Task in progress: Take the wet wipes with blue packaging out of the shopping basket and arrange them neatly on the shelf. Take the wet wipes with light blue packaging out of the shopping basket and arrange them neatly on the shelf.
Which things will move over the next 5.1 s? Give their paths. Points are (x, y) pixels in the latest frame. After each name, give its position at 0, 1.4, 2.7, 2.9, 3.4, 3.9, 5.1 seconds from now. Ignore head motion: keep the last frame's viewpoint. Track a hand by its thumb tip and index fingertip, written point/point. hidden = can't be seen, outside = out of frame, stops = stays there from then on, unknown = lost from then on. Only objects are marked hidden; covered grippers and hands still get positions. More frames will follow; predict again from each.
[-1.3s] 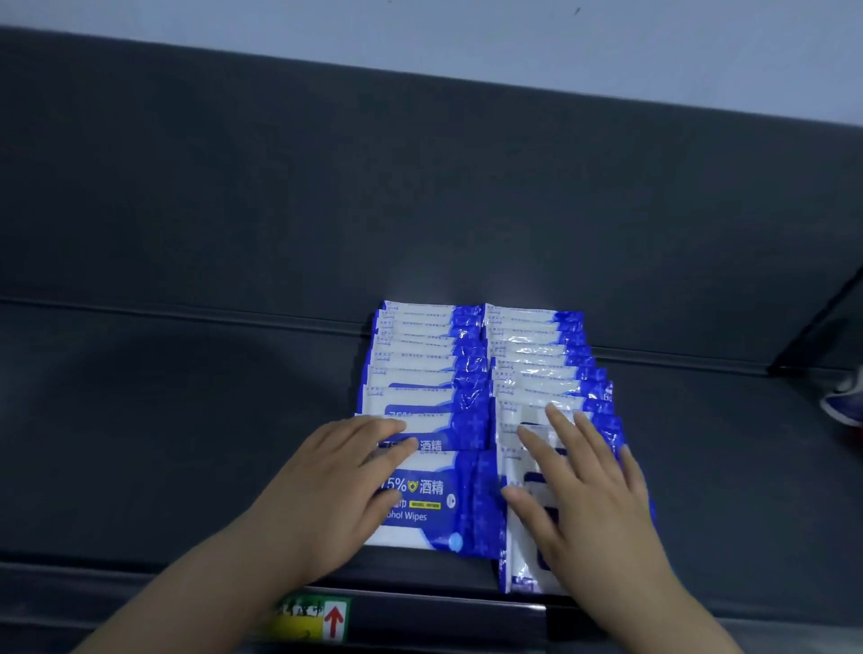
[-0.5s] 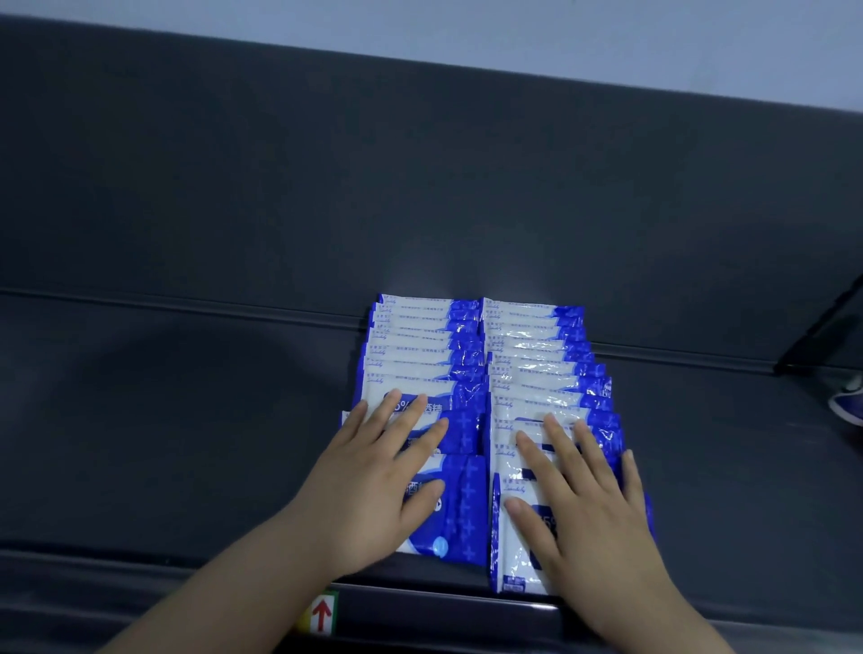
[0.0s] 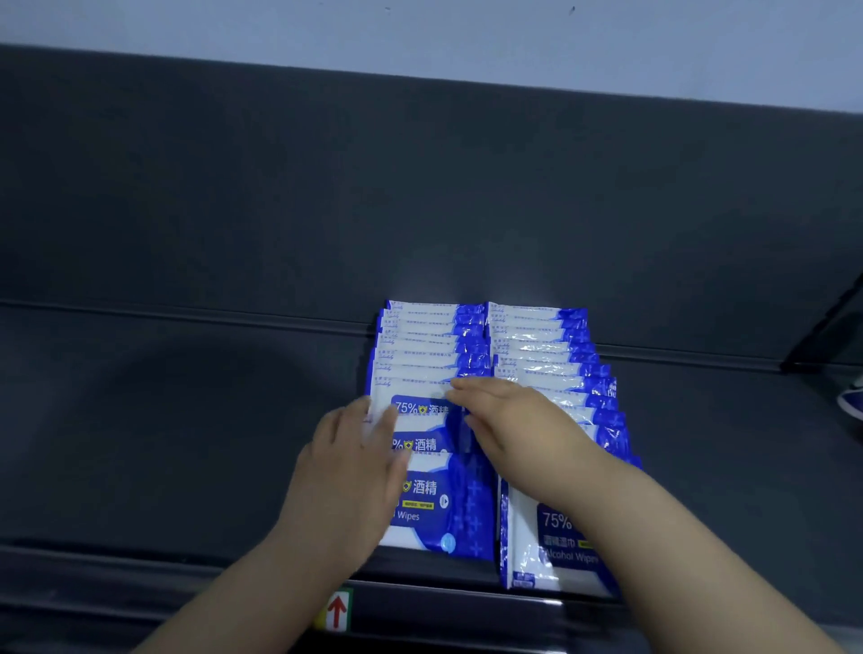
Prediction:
left hand: (401, 451)/(386, 423) (373, 408)/(356, 395) (378, 404)/(353, 420) (370, 400)/(356, 412) (384, 426)/(361, 379) (348, 487)/(340, 446) unknown
right hand: (464, 408)/(439, 379) (411, 344)/(415, 317) (410, 414)/(392, 379) (403, 447)/(405, 380) (427, 485)/(450, 459) (399, 536)/(445, 495) unknown

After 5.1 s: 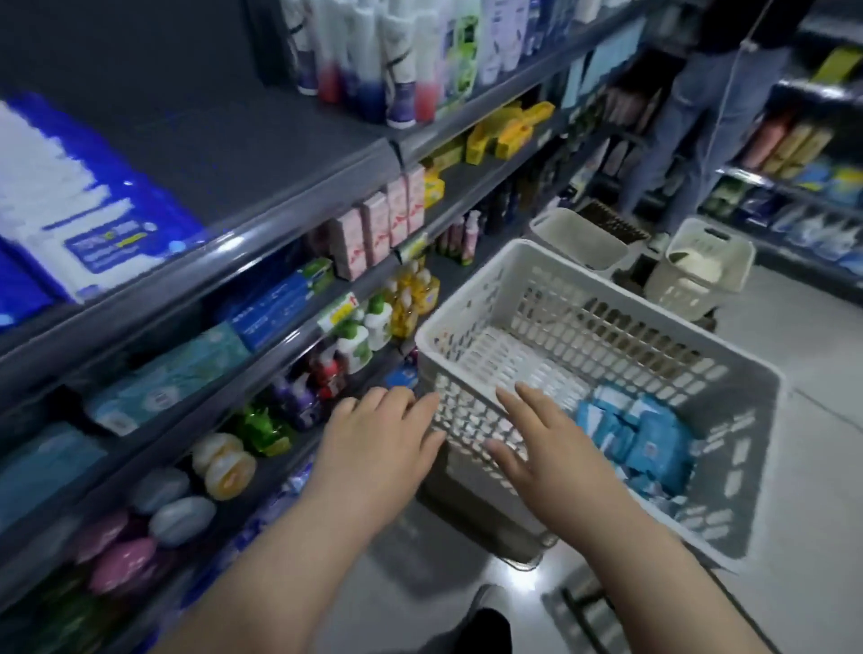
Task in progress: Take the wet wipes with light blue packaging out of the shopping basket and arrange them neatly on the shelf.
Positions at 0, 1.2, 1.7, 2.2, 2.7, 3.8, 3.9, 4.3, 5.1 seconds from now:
stack of light blue wet wipe packs: hidden hidden (537, 394) (525, 410) (531, 390) (540, 400) (543, 402) (533, 388) (598, 396)
left hand: (436, 433)/(421, 414) (533, 340)/(543, 332) (500, 377)/(501, 371) (507, 416)/(508, 392) (492, 402)/(508, 402) (528, 389)/(507, 393) (531, 397)/(512, 394) (526, 383)/(528, 383) (591, 369)/(587, 387)
right hand: (483, 433)/(497, 377) (625, 432)/(659, 433) (622, 430)/(653, 421) (591, 433)/(601, 393) (613, 416)/(613, 415) (550, 426)/(545, 424) (549, 423)/(544, 428) (558, 398)/(549, 361) (603, 392)/(610, 394)

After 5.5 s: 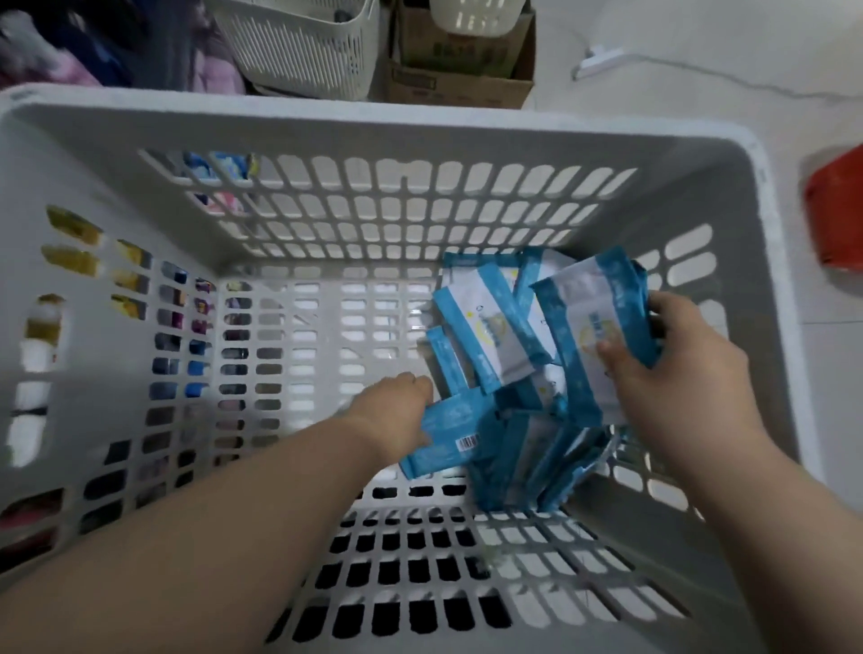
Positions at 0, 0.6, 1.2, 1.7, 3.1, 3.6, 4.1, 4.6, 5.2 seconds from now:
stack of light blue wet wipe packs: (597, 337) (547, 339) (547, 328) (516, 329) (262, 495) hidden hidden hidden hidden
pair of light blue wet wipe packs: (450, 432) (390, 381) (364, 355) (380, 387) (35, 621) hidden hidden hidden hidden
left hand: (430, 433)/(423, 400) (330, 369)/(335, 375) (478, 329)/(454, 325) (353, 358)/(365, 352) outside unknown
right hand: (602, 334)/(623, 290) (552, 330)/(576, 289) (552, 318)/(580, 280) (521, 316)/(536, 287) (276, 420)/(267, 426) unknown

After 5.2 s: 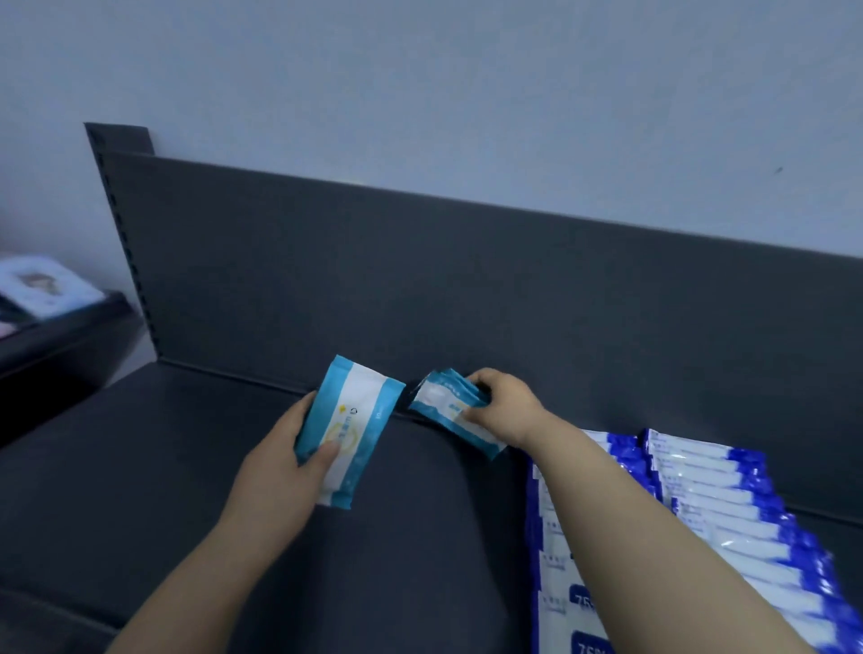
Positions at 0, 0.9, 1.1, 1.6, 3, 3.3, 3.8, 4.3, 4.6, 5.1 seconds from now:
stack of light blue wet wipe packs: (458, 411) (463, 423) (466, 427) (462, 422) (480, 427) (469, 425) stops
pair of light blue wet wipe packs: (348, 430) (361, 392) (361, 392) (374, 409) (469, 483) (456, 484) stops
left hand: (338, 439)/(328, 389) (347, 398)/(350, 356) (346, 398)/(349, 358) (358, 412)/(361, 365) (466, 468)/(481, 410) (453, 452)/(440, 399) (425, 414)/(439, 408) (427, 407)/(432, 414) (434, 399)/(427, 417) (430, 396)/(425, 410)
right hand: (462, 411)/(460, 389) (463, 414)/(457, 380) (467, 414)/(456, 378) (477, 444)/(465, 400) (499, 434)/(487, 414) (465, 488)/(445, 437) (456, 499)/(450, 430) (455, 499)/(466, 432) (454, 497)/(470, 435) (455, 500)/(460, 436)

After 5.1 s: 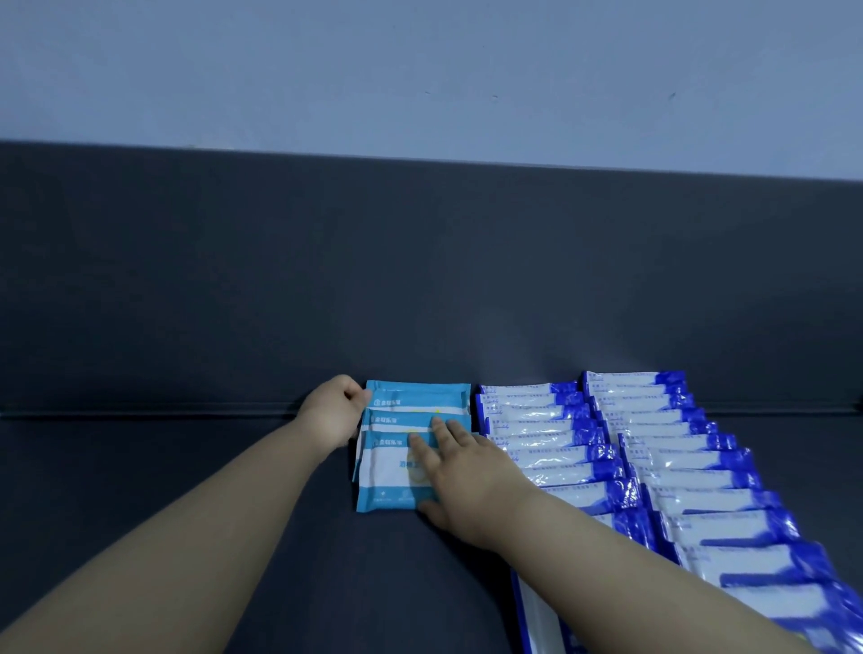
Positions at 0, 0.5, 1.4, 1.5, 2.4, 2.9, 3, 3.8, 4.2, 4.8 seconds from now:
left hand: (367, 386)/(364, 402) (368, 407)/(366, 415) (428, 522)/(411, 513) (434, 557)/(414, 533) unknown
right hand: (415, 493)/(407, 423) (417, 486)/(406, 421) (460, 517)/(456, 435) (458, 552)/(454, 457) unknown

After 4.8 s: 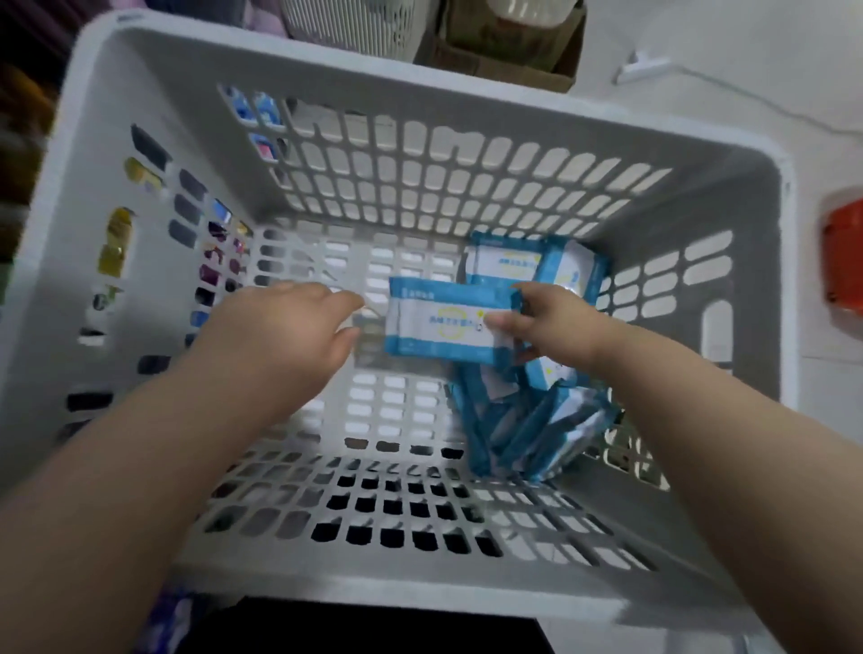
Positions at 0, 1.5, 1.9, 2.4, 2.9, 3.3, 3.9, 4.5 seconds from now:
light blue wet wipe pack: (449, 321) (378, 329) (378, 329) (377, 311) (340, 304) (342, 306) (339, 312) (328, 309)
light blue wet wipe pack: hidden (412, 293) (391, 281) (356, 361) (320, 353) (315, 348) (315, 352) (303, 355)
light blue wet wipe pack: hidden hidden hidden (483, 392) (417, 338) stops
light blue wet wipe pack: (572, 274) (572, 274) (572, 274) (572, 274) (570, 274) (548, 287) (518, 287) (387, 348)
left hand: (357, 307)/(366, 274) (376, 274)/(362, 256) (358, 271)/(383, 254) (367, 345)/(380, 271) (329, 339)/(334, 287) (319, 331)/(338, 289) (318, 333)/(345, 291) (309, 340)/(315, 305)
right hand: (481, 313)/(498, 314) (449, 295)/(439, 294) (473, 356)/(467, 338) (501, 370)/(491, 358) (509, 286)/(514, 257) (544, 325)/(557, 283) (512, 289)/(529, 301) (394, 326)/(407, 378)

